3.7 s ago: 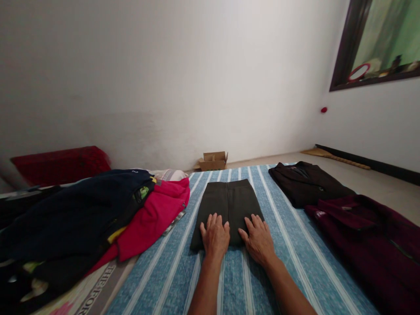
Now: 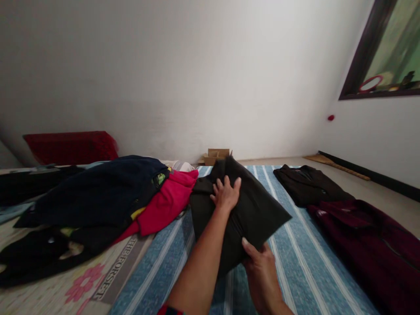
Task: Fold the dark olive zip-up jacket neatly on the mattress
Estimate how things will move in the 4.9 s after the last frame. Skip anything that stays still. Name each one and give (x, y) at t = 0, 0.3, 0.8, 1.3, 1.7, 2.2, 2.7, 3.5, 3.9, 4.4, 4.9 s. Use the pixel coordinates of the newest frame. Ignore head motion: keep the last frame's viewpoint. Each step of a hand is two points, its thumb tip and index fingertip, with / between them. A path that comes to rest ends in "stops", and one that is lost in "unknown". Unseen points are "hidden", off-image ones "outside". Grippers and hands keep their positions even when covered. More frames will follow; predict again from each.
dark olive zip-up jacket: (238, 214) (242, 231) (243, 233) (241, 234) (241, 234) (235, 231) stops
left hand: (237, 191)/(228, 185) (252, 212)/(241, 205) (240, 214)/(229, 205) (227, 222)/(217, 214) (226, 214)/(220, 210) (213, 204)/(212, 201) (210, 200)/(208, 200) (212, 196)/(211, 200) (212, 205)/(209, 199) stops
right hand: (242, 240)/(245, 228) (251, 262)/(253, 261) (259, 275)/(264, 294) (236, 253)/(236, 236) (236, 253)/(235, 235) (231, 217)/(234, 219) (226, 208)/(227, 208) (227, 208)/(223, 209) (228, 211)/(225, 210) (219, 209)/(228, 210) (225, 212)/(229, 213)

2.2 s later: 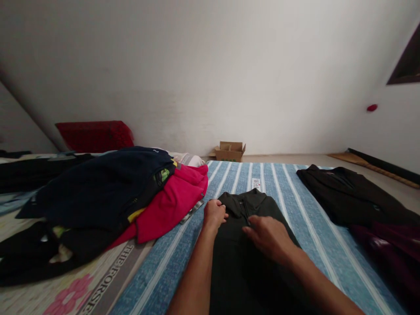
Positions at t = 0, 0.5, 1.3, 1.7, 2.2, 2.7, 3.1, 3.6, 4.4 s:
left hand: (224, 208)/(223, 204) (220, 202)/(218, 202) (223, 199)/(222, 203) (223, 210)/(220, 201) (224, 213)/(221, 201) (224, 208)/(220, 200) (221, 208)/(218, 195) (227, 209)/(235, 206) (226, 209)/(230, 208)
right hand: (246, 230)/(250, 232) (239, 214)/(240, 213) (240, 216)/(236, 216) (242, 219)/(238, 217) (231, 217)/(242, 218) (238, 219)/(243, 221) (239, 221)/(242, 222) (238, 221)/(240, 220) (236, 217)/(239, 220)

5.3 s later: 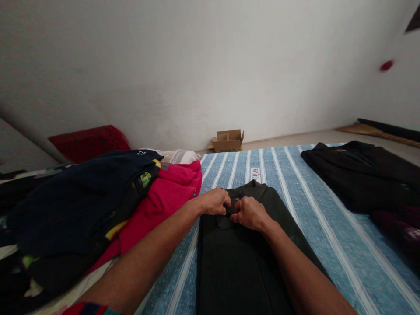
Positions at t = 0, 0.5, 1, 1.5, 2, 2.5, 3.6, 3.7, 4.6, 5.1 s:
left hand: (222, 212)/(230, 213) (223, 214)/(226, 214) (224, 215)/(229, 214) (225, 214)/(227, 215) (223, 213)/(226, 214) (223, 212)/(224, 215) (222, 211)/(225, 214) (223, 210)/(226, 213) (218, 210)/(216, 207) (219, 208)/(217, 206)
right hand: (235, 219)/(236, 218) (230, 214)/(237, 218) (235, 216)/(236, 218) (231, 214)/(232, 214) (233, 214)/(230, 214) (233, 213)/(232, 213) (232, 210)/(230, 213) stops

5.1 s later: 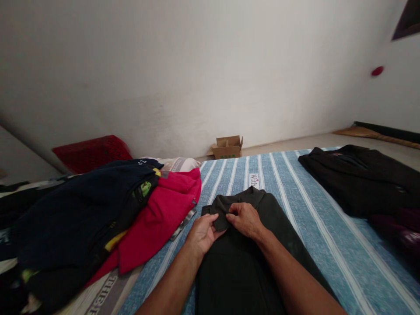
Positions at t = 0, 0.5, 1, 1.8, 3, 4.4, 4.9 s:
left hand: (219, 216)/(217, 214) (218, 214)/(220, 208) (218, 215)/(219, 206) (222, 220)/(229, 215) (224, 218)/(221, 222) (217, 217)/(226, 219) (219, 214)/(225, 216)
right hand: (229, 216)/(230, 219) (225, 215)/(228, 219) (223, 216)/(233, 224) (227, 217)/(229, 223) (234, 220)/(232, 220) (231, 223)/(230, 224) (231, 228)/(226, 221)

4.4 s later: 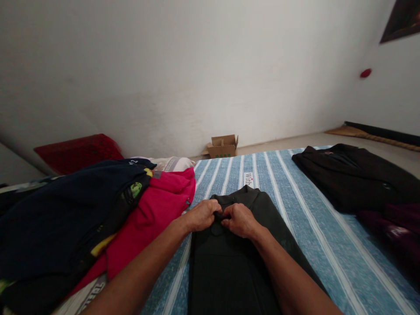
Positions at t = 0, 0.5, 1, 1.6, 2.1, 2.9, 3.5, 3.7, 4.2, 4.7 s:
left hand: (211, 218)/(221, 219) (213, 215)/(219, 216) (215, 228)/(216, 208) (218, 230)/(213, 212) stops
right hand: (226, 223)/(224, 224) (225, 229)/(220, 221) (228, 230)/(223, 222) (228, 229)/(220, 218) (232, 227)/(222, 216) (233, 227)/(224, 220) (232, 228)/(225, 219) (233, 228)/(226, 221) (232, 227)/(226, 219) (229, 225)/(227, 217)

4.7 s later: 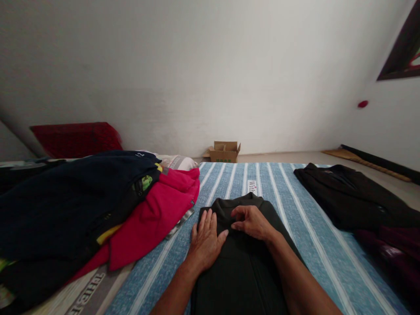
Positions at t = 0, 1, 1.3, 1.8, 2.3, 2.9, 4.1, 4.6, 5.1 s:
right hand: (234, 227)/(232, 220) (235, 227)/(232, 219) (235, 216)/(234, 215) (244, 202)/(242, 207) (241, 206)/(238, 210) (257, 275)/(258, 241) unknown

